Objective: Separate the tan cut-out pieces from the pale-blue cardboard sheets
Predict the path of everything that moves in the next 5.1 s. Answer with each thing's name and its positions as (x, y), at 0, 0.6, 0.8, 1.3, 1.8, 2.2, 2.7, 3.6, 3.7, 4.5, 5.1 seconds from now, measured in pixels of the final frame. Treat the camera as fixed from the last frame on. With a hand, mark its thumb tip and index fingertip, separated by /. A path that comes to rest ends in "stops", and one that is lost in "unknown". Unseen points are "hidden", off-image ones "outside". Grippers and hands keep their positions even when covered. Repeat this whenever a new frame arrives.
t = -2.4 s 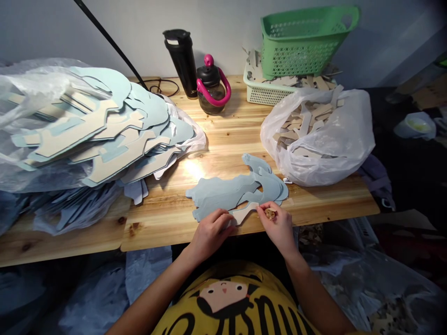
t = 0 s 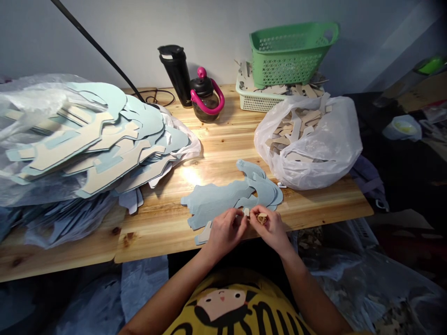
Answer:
tan cut-out strip: (223, 226) (222, 227) (223, 227) (225, 225) (225, 225) (216, 230) (202, 243) (36, 158) (75, 158) stops
pale-blue curved sheet: (236, 220) (236, 220) (236, 220) (238, 218) (238, 219) (234, 224) (230, 238) (61, 132) (87, 134) stops
bunch of curled backing paper: (262, 218) (271, 218) (281, 215) (266, 218) (259, 217) (300, 172) (312, 144) (298, 191) (291, 193) (246, 219) (251, 220)
tan cut-out strip: hidden hidden hidden hidden hidden hidden hidden (262, 186) (253, 193) (235, 195) (239, 195)
left hand: (243, 219)/(243, 217) (237, 218)/(236, 222) (244, 220)/(240, 223) (244, 220)/(242, 217) (243, 217)/(243, 218) (239, 219)/(244, 212) (230, 244)/(239, 232) (130, 139)/(110, 118) (197, 179)/(193, 162) (229, 211)/(224, 208) (231, 220)/(233, 218)
right hand: (251, 216)/(251, 219) (265, 206)/(268, 214) (267, 214)/(273, 216) (254, 214)/(255, 217) (255, 214)/(257, 212) (294, 171)/(293, 164) (305, 133)/(301, 137) (291, 176)/(289, 184) (278, 180)/(278, 188) (231, 217)/(233, 224) (234, 217)/(234, 223)

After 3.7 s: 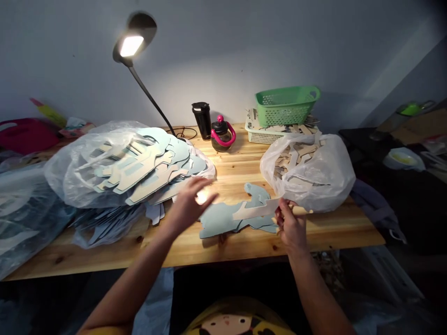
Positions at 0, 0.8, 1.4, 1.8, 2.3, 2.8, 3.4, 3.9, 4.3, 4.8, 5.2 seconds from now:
bunch of curled backing paper: (291, 211) (252, 234) (257, 236) (259, 234) (262, 237) (261, 236) (273, 225) (302, 224) (298, 228) (318, 232) (305, 237)
tan cut-out strip: (258, 210) (243, 211) (247, 212) (249, 212) (250, 214) (250, 213) (249, 225) (274, 216) (269, 226) (294, 236) (272, 233)
pale-blue curved sheet: (236, 211) (236, 211) (236, 211) (236, 211) (236, 211) (236, 211) (236, 211) (237, 211) (239, 207) (246, 206) (254, 230)
left hand: (214, 194)/(212, 181) (238, 225)/(234, 223) (239, 234)/(241, 233) (237, 236)/(243, 230) (240, 239)/(245, 234) (238, 234)/(239, 234) (219, 234)/(221, 232) (230, 232)/(230, 218) (225, 222)/(222, 209) (229, 227)/(229, 212) (234, 249)/(231, 227)
right hand: (279, 199)/(281, 207) (240, 231)/(241, 239) (242, 231)/(242, 238) (243, 232)/(242, 239) (244, 234)/(244, 241) (243, 235)/(242, 241) (269, 210)/(270, 220) (291, 211)/(296, 221) (283, 216)/(288, 223) (309, 220)/(309, 225) (291, 224)/(296, 235)

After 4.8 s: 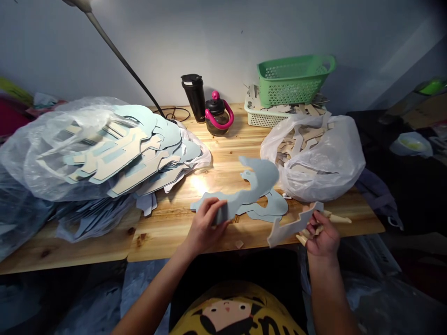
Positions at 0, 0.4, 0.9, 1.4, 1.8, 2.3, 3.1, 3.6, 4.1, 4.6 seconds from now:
bunch of curled backing paper: (321, 223) (308, 229) (277, 238) (270, 240) (270, 240) (269, 241) (262, 243) (309, 233) (280, 231) (274, 231)
tan cut-out strip: (295, 227) (272, 224) (244, 235) (234, 237) (235, 237) (237, 237) (242, 234) stops
pale-blue curved sheet: (244, 196) (253, 221) (248, 230) (239, 230) (239, 230) (241, 229) (249, 230) (253, 234) stops
left hand: (227, 219)/(226, 203) (231, 240)/(228, 219) (211, 247)/(208, 234) (206, 247)/(202, 232) (206, 247)/(203, 234) (207, 249)/(210, 245) (237, 242)/(235, 234) (237, 242)/(239, 239) stops
right hand: (313, 212)/(311, 216) (293, 215)/(297, 226) (261, 227)/(268, 232) (252, 232)/(260, 237) (252, 231)/(261, 237) (251, 233)/(258, 239) (253, 239)/(254, 235) (289, 225)/(296, 233) (266, 228)/(268, 230) (263, 229)/(268, 234)

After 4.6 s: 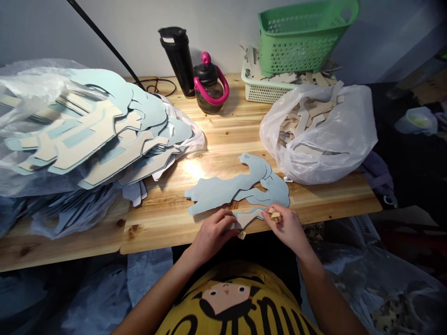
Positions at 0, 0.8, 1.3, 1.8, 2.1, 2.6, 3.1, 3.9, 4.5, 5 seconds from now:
bunch of curled backing paper: (275, 216) (299, 210) (317, 133) (334, 117) (273, 177) (262, 208) (272, 215) (262, 217) (287, 211) (265, 213)
tan cut-out strip: (243, 220) (242, 213) (170, 160) (110, 144) (132, 167) stops
pale-blue curved sheet: (253, 221) (254, 214) (191, 148) (128, 128) (142, 148) stops
tan cut-out strip: hidden hidden hidden (315, 111) (237, 150) (234, 174) (253, 196) (248, 191) (225, 203) (241, 207)
left hand: (236, 230)/(237, 225) (232, 226)/(244, 217) (152, 188)/(159, 166) (140, 146)/(126, 129) (239, 187)/(230, 165) (233, 190)/(230, 190) (247, 225)/(249, 216) (237, 217)/(242, 215) (207, 207)/(208, 209) (214, 231)/(222, 228)
right hand: (264, 214)/(268, 219) (283, 201)/(291, 213) (302, 131)/(308, 131) (316, 109)/(314, 121) (252, 174)/(251, 183) (240, 211)/(242, 219) (246, 218)/(249, 223) (241, 213)/(243, 220) (285, 199)/(287, 205) (244, 214)/(245, 219)

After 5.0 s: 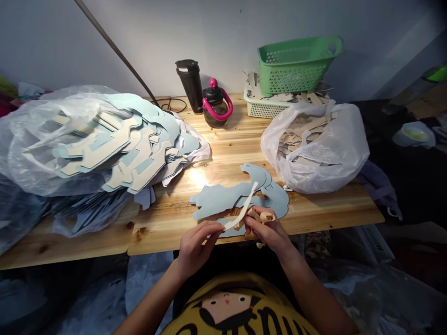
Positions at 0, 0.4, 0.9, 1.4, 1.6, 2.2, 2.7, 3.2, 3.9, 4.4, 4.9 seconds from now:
bunch of curled backing paper: (264, 219) (283, 215) (274, 219) (268, 214) (268, 214) (266, 221) (264, 221) (262, 223) (259, 225) (259, 222) (315, 207)
tan cut-out strip: (242, 212) (247, 221) (239, 230) (235, 226) (232, 227) (230, 229) (229, 229) (230, 229) (232, 230) (237, 225) (243, 225)
pale-blue curved sheet: (245, 228) (245, 228) (245, 220) (240, 220) (237, 220) (235, 223) (234, 223) (235, 223) (238, 222) (245, 224) (252, 221)
left hand: (216, 234)/(223, 231) (210, 237)/(217, 235) (203, 241)/(211, 236) (206, 239)/(201, 228) (205, 239)/(200, 228) (206, 240)/(200, 226) (206, 239)/(201, 229) (206, 240)/(209, 236) (207, 239)/(215, 228) (239, 236)/(242, 225) (239, 233)/(238, 227)
right hand: (245, 219)/(246, 225) (270, 208)/(273, 207) (257, 225)/(261, 225) (253, 217)/(251, 215) (251, 218)/(247, 219) (248, 224)/(244, 224) (247, 225)/(244, 226) (246, 227)/(244, 227) (245, 227)/(246, 228) (247, 221)/(246, 218) (304, 200)/(303, 196)

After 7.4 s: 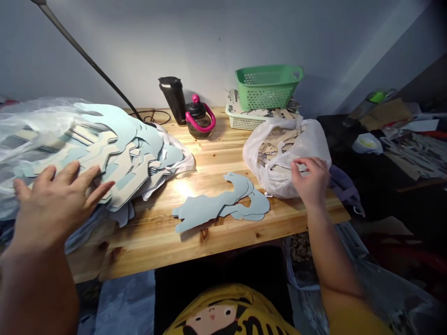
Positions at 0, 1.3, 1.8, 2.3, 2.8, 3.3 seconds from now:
tan cut-out strip: hidden (222, 181) (231, 204) (230, 204) (225, 216) (221, 217)
right hand: (294, 165)/(297, 164) (222, 215)/(223, 221) (224, 222)/(226, 231) (221, 223)/(223, 231) (228, 226)/(232, 230) (220, 224)/(225, 229)

